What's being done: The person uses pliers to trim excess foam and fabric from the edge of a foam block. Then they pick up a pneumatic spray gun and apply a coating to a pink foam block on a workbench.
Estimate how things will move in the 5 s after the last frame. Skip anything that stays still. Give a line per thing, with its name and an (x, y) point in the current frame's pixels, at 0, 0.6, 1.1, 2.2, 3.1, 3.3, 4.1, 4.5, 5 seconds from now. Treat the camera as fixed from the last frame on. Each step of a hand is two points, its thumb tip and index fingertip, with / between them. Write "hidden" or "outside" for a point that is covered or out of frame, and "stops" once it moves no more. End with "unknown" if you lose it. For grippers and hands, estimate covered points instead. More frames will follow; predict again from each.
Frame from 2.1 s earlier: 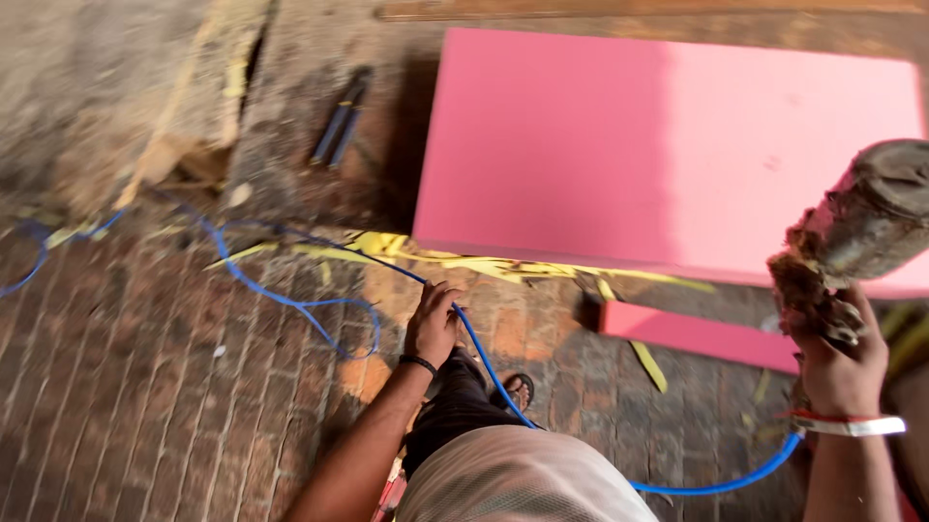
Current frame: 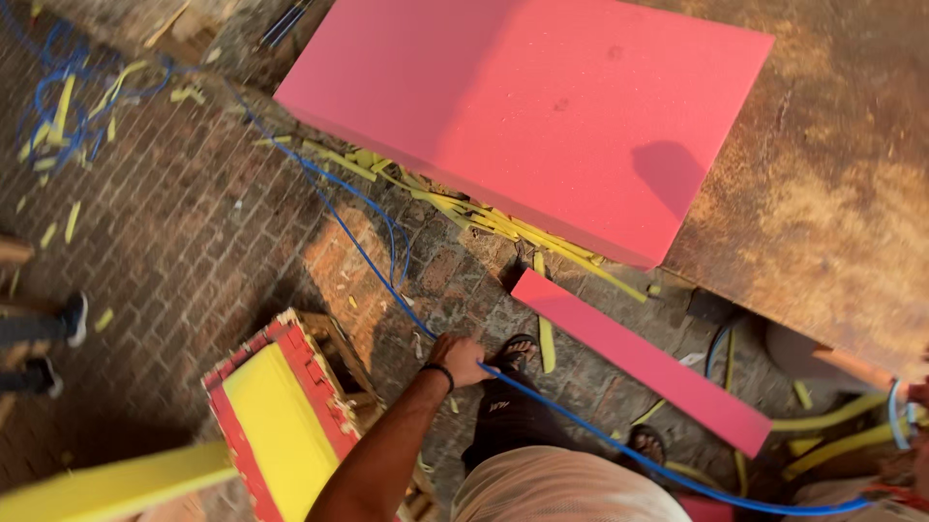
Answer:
glue-crusted metal spray gun: hidden (536, 334) (615, 383) (587, 381) (594, 287) (646, 301) (597, 213) (600, 236) (540, 165)
blue air hose: (428, 334) outside outside (334, 444) (292, 406) (335, 396) (407, 355) (438, 315) (426, 310)
left hand: (497, 377)/(465, 375) outside outside (519, 365)/(526, 370) (553, 404)/(555, 394) (553, 424)/(562, 428) (557, 331)/(540, 339) (562, 432)/(547, 426) (526, 414)/(539, 415)
right hand: (897, 367)/outside (578, 414)/(566, 356) (647, 473)/(630, 407) (586, 367)/(547, 351) (603, 347)/(564, 268) (596, 336)/(545, 303) (575, 318)/(571, 254) (590, 358)/(501, 298) (552, 315)/(488, 236)

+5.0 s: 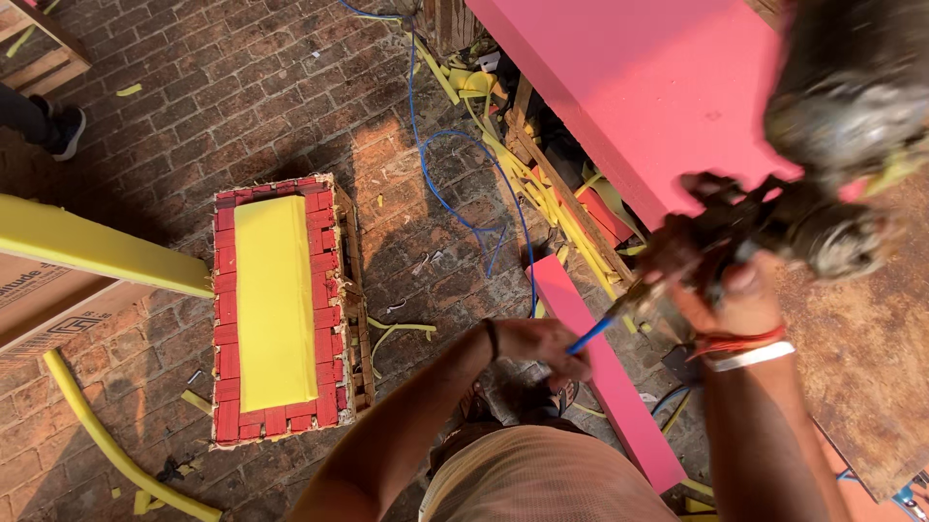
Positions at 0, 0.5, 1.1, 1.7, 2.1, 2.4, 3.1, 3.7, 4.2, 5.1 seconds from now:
glue-crusted metal spray gun: (820, 152) (874, 229) (910, 279) (812, 240) (865, 258) (840, 248) (790, 233) (674, 220) (762, 395) (787, 267)
blue air hose: (523, 239) (327, 178) (388, 344) (334, 207) (470, 300) (247, 434) (435, 255) (460, 267) (459, 270) (451, 293)
left hand: (573, 367)/(574, 375) (185, 101)/(194, 121) (425, 385)/(408, 392) (198, 65)/(216, 65) (488, 373)/(474, 387) (303, 448)/(298, 442) (497, 339)/(511, 308) (594, 320)/(590, 286) (644, 328)/(658, 336) (652, 317)/(669, 276)

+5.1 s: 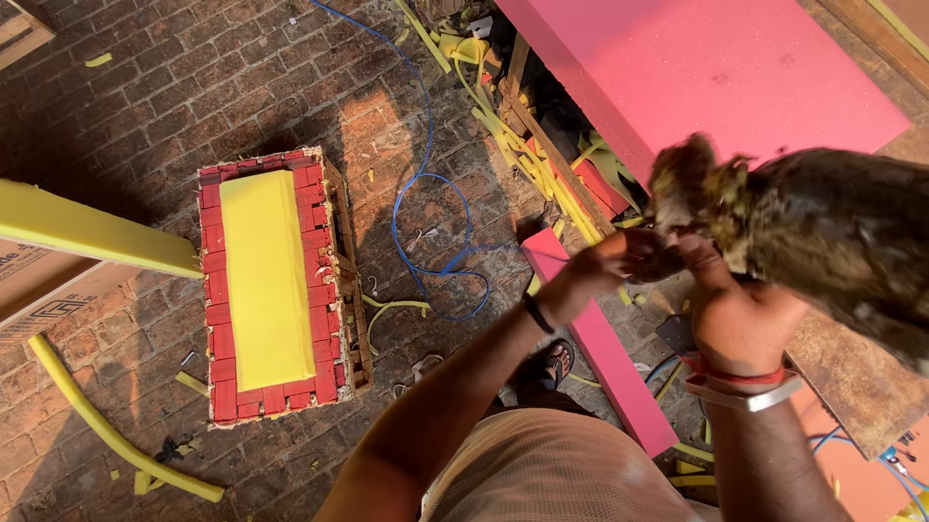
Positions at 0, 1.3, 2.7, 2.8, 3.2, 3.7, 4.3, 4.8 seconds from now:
glue-crusted metal spray gun: (777, 225) (867, 191) (808, 226) (800, 236) (765, 203) (701, 212) (682, 183) (598, 78)
blue air hose: (443, 261) (489, 285) (425, 358) (383, 338) (414, 204) (374, 215) (394, 219) (395, 299)
left hand: (643, 280)/(660, 239) (520, 364)/(504, 363) (419, 360)/(416, 350) (439, 350)/(441, 331) (641, 331)/(632, 272) (596, 317)/(585, 295) (581, 310)/(586, 304) (521, 211)/(506, 195)
right hand: (684, 244)/(730, 211) (869, 223)/(834, 219) (815, 208)/(814, 176) (820, 205)/(804, 161) (802, 198)/(722, 144) (657, 250)/(584, 216) (630, 221)/(563, 195) (518, 214)/(579, 157)

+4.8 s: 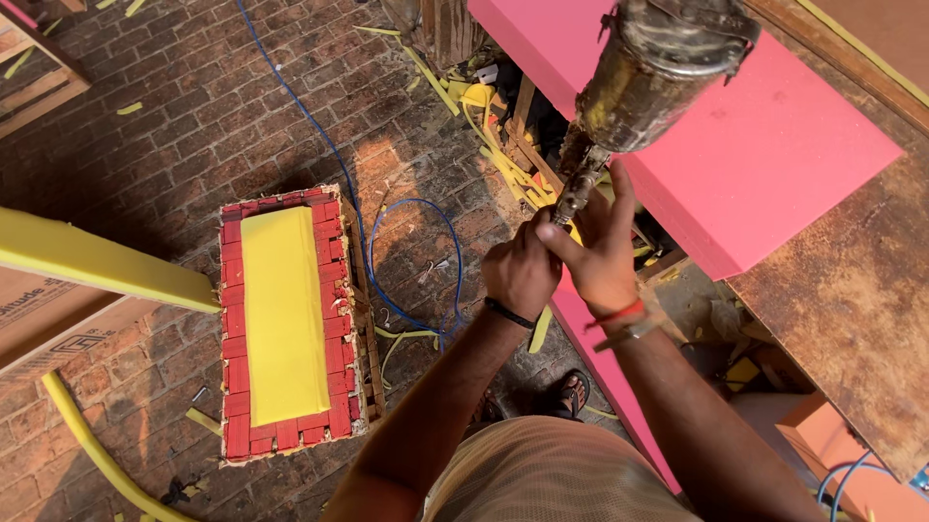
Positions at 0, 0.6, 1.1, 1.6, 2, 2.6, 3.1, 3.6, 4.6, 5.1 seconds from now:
glue-crusted metal spray gun: (631, 101) (735, 176) (821, 210) (795, 83) (687, 4) (658, 47) outside outside (711, 195) (771, 231)
blue air hose: (436, 319) (434, 208) (445, 253) (394, 101) outside outside (199, 47) (325, 173) (403, 263) (412, 304)
left hand: (557, 230)/(542, 215) (649, 301)/(648, 268) (445, 251)/(440, 252) (410, 94)/(371, 74) outside outside outside (339, 184)/(340, 175) (450, 352)/(436, 334) (485, 407)/(459, 393)
right hand: (557, 232)/(615, 176) (695, 243)/(663, 193) (846, 173)/(834, 164) (783, 93)/(777, 98) (659, 38)/(681, 17) (658, 20)/(651, 32) (646, 14)/(646, 16) (654, 63)/(659, 40) (661, 273)/(666, 254) (732, 311)/(733, 290)

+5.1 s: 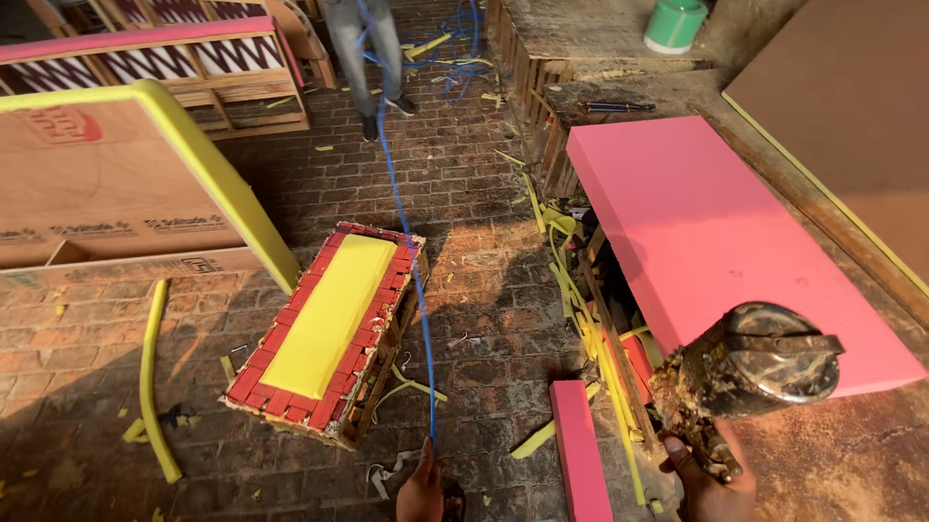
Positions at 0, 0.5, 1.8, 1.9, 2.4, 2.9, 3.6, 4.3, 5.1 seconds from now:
glue-crusted metal spray gun: (726, 377) (736, 400) outside outside (716, 475) outside (716, 435) outside outside
blue air hose: (427, 341) (428, 365) (505, 375) (496, 369) (430, 450) (486, 375) (507, 388) (524, 372) (575, 347)
left hand: (440, 463)/(426, 439) (425, 507)/(395, 486) outside outside outside/(620, 505) outside (650, 507)/(625, 479) outside outside/(712, 516)
right hand: (672, 436)/(683, 423) (677, 461)/(689, 443) (696, 521)/(702, 506) (693, 510)/(704, 504) (663, 518)/(678, 517) (688, 517)/(680, 473) (650, 462)/(758, 457) outside outside/(841, 477)

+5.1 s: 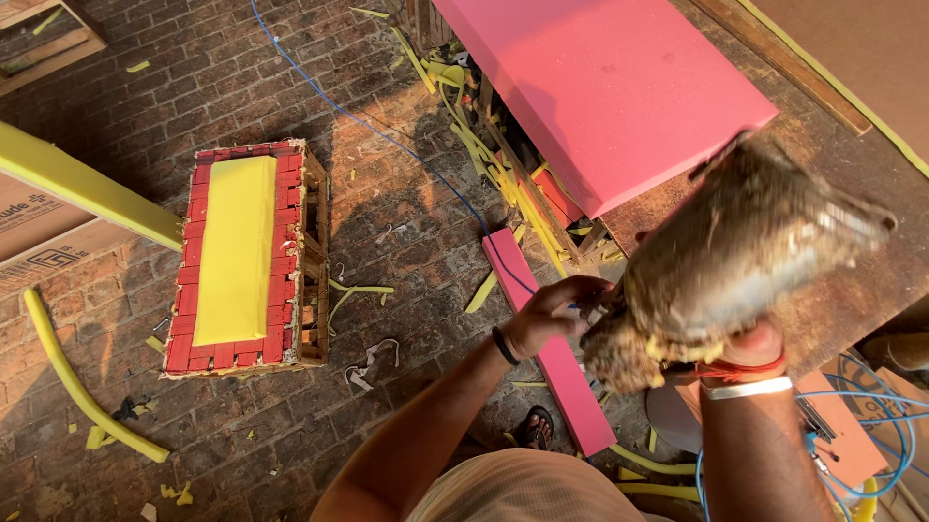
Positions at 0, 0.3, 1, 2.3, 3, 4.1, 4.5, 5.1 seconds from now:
glue-crusted metal spray gun: (704, 276) (690, 228) (728, 262) (595, 301) (604, 155) (625, 80) (611, 109) (621, 30)
blue air hose: (450, 186) (431, 238) (402, 242) (405, 209) (383, 145) outside (407, 5) (387, 6)
left hand: (595, 334)/(608, 290) (637, 311)/(611, 299) (580, 375)/(564, 373) (531, 360)/(534, 344) (536, 219)/(521, 216) (536, 124)/(540, 119) (469, 146)/(505, 137) (439, 164)/(459, 159)
right hand: (713, 270)/(695, 214) (675, 268)/(773, 216) (749, 241)/(671, 220) (626, 281)/(586, 236) (594, 219)/(593, 217) (532, 81)/(589, 85) (552, 116)/(582, 123) (551, 51)/(594, 48)

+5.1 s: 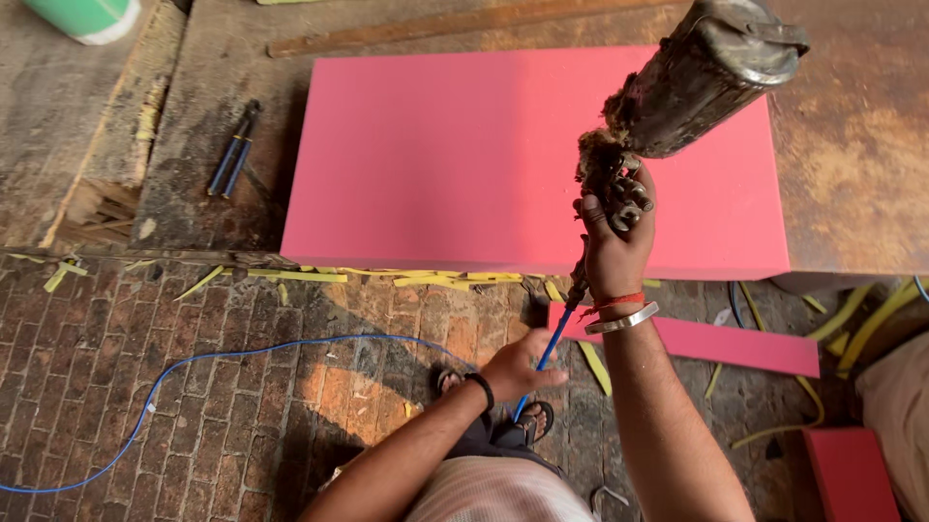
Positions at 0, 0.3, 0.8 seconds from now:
glue-crusted metal spray gun: (660, 123) (572, 70) (372, 86)
blue air hose: (377, 338) (351, 336) (264, 313)
left hand: (558, 375)/(548, 343) (390, 351)/(391, 348) (278, 305)/(277, 307)
right hand: (592, 200)/(637, 159) (534, 169)/(550, 125) (365, 165)/(391, 133)

